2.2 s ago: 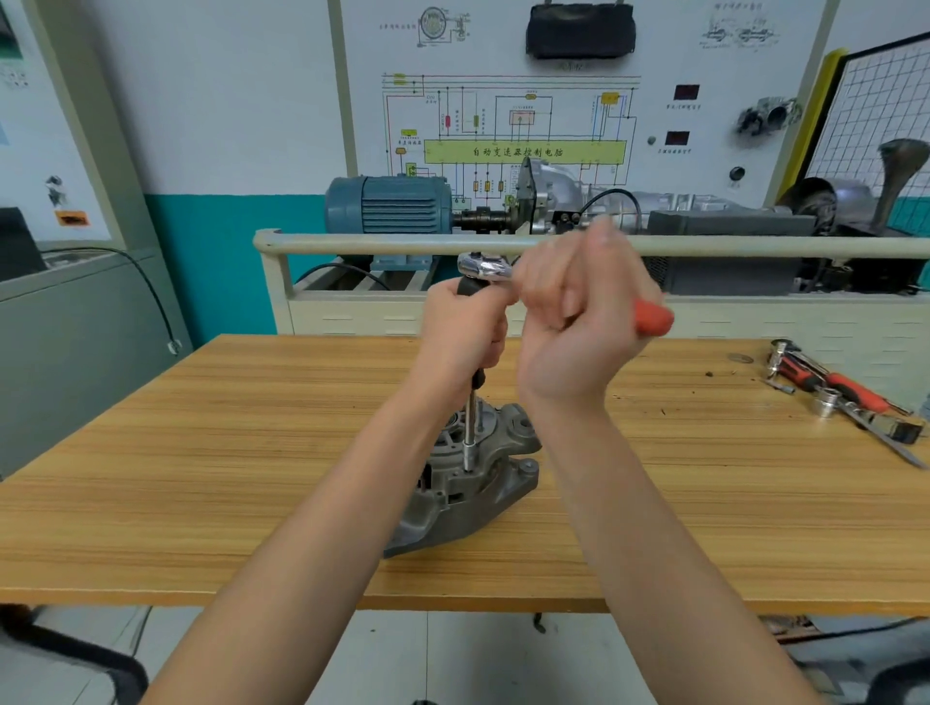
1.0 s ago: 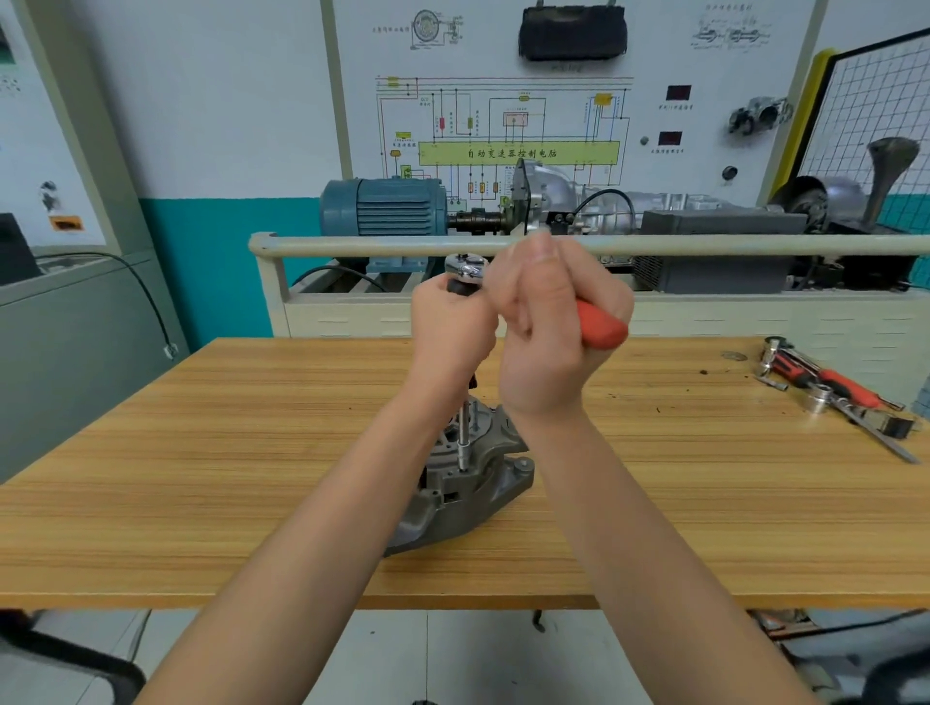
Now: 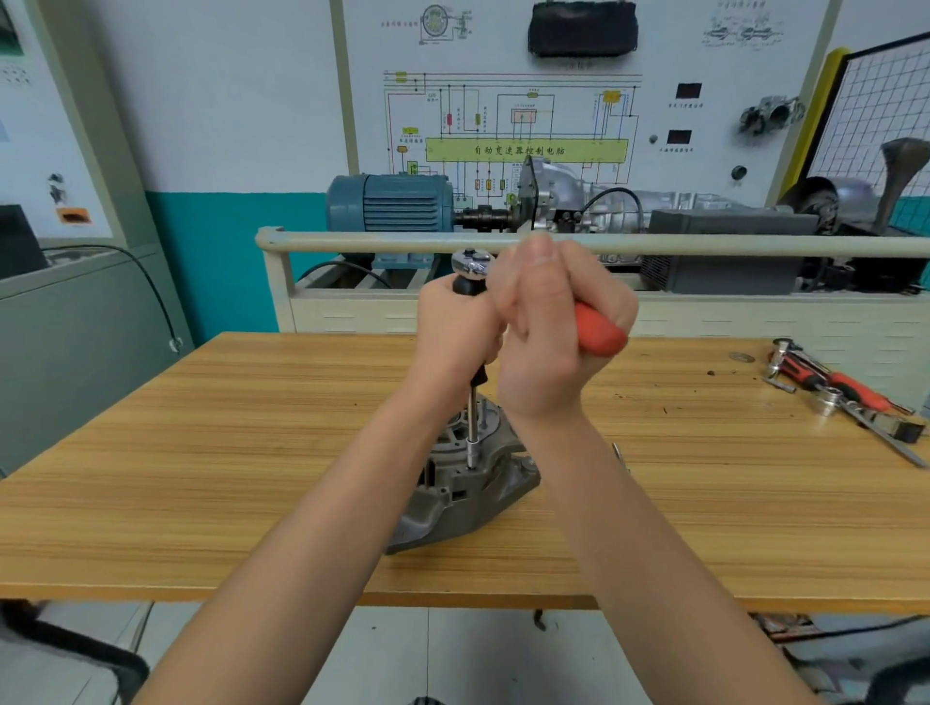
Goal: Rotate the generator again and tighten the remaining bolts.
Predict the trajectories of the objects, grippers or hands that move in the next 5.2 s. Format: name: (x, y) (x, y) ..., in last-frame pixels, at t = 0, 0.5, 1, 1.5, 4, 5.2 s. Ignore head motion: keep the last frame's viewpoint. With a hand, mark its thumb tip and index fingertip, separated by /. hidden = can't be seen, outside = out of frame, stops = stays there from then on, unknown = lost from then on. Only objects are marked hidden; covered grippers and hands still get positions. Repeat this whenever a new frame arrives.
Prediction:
ratchet wrench with red handle: (535, 295) (561, 265) (560, 286) (565, 269) (559, 272) (560, 264)
left hand: (505, 285)/(488, 297) (528, 304)/(484, 313) (511, 302)/(484, 310) (529, 305)/(486, 327) (517, 304)/(496, 315) (539, 298)/(494, 318)
right hand: (529, 239)/(509, 300) (612, 216)/(628, 278) (565, 219)/(578, 310) (618, 215)/(634, 285) (578, 203)/(595, 285) (612, 211)/(625, 272)

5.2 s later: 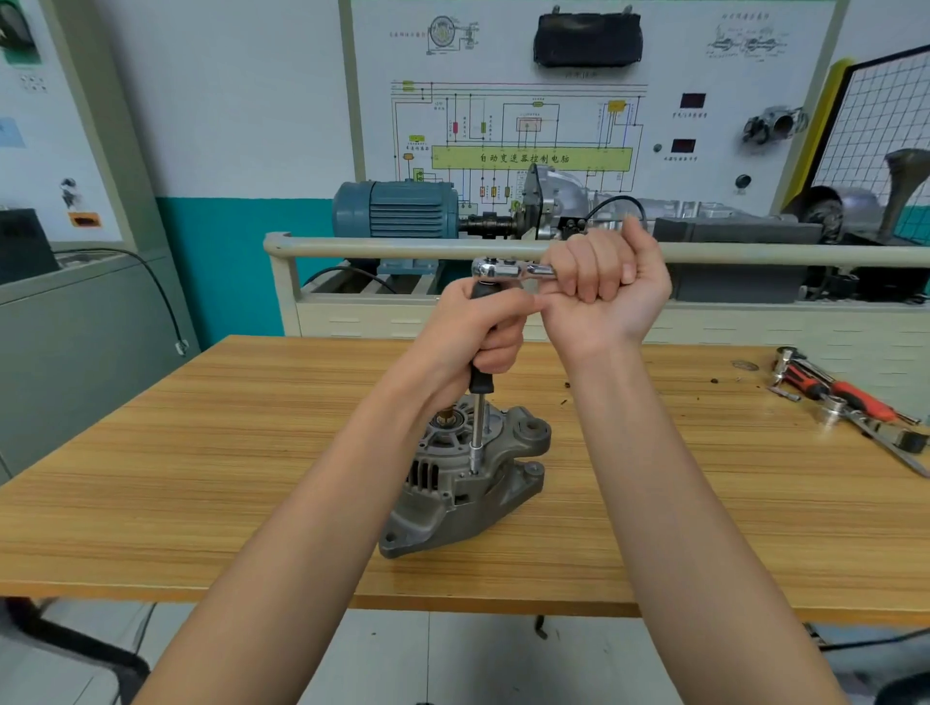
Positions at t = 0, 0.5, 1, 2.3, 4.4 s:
ratchet wrench with red handle: (564, 272) (533, 309) (560, 271) (532, 312) (529, 309)
left hand: (543, 305)/(498, 324) (522, 283)/(489, 305) (537, 307)/(491, 324) (505, 293)/(502, 307) (499, 286)/(501, 298)
right hand: (616, 220)/(628, 280) (509, 257)/(496, 327) (615, 217)/(628, 280) (511, 256)/(490, 315) (510, 252)/(495, 324)

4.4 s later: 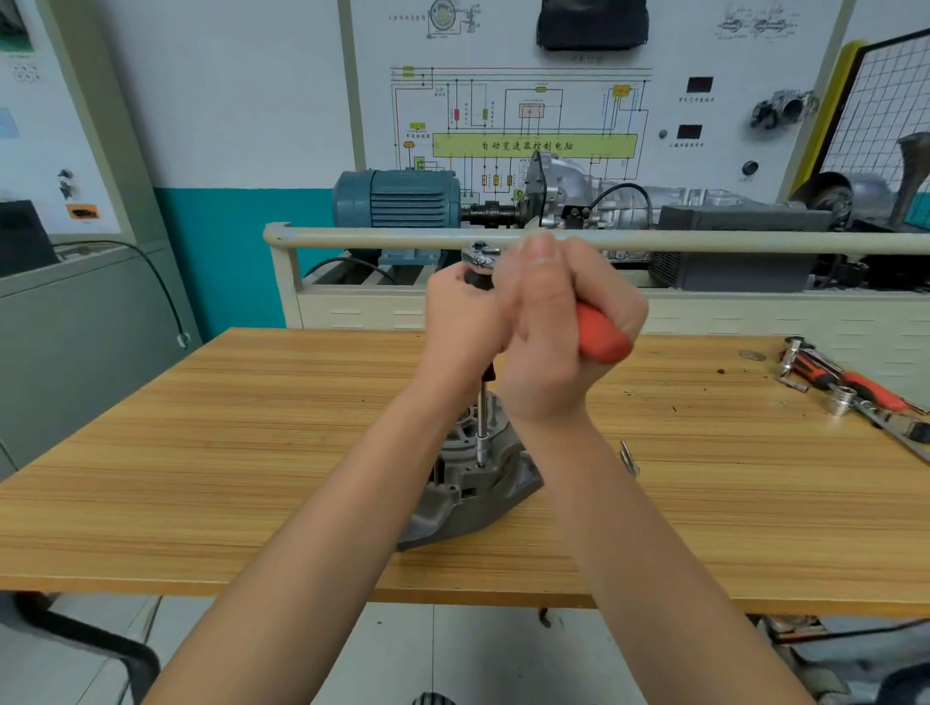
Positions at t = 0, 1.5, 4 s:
ratchet wrench with red handle: (542, 298) (586, 259) (556, 291)
left hand: (507, 275)/(509, 288) (550, 298)/(511, 306) (509, 289)/(504, 308)
right hand: (523, 238)/(507, 314) (641, 215)/(656, 274) (536, 228)/(525, 301)

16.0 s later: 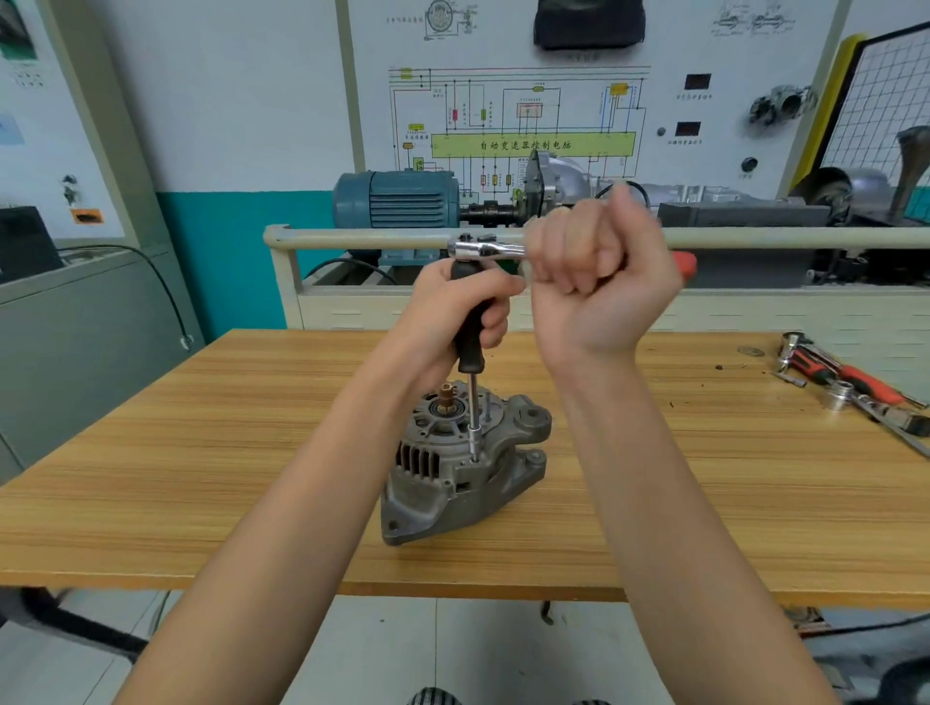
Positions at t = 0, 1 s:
right hand: (572, 193)/(592, 268) (596, 195)/(613, 278)

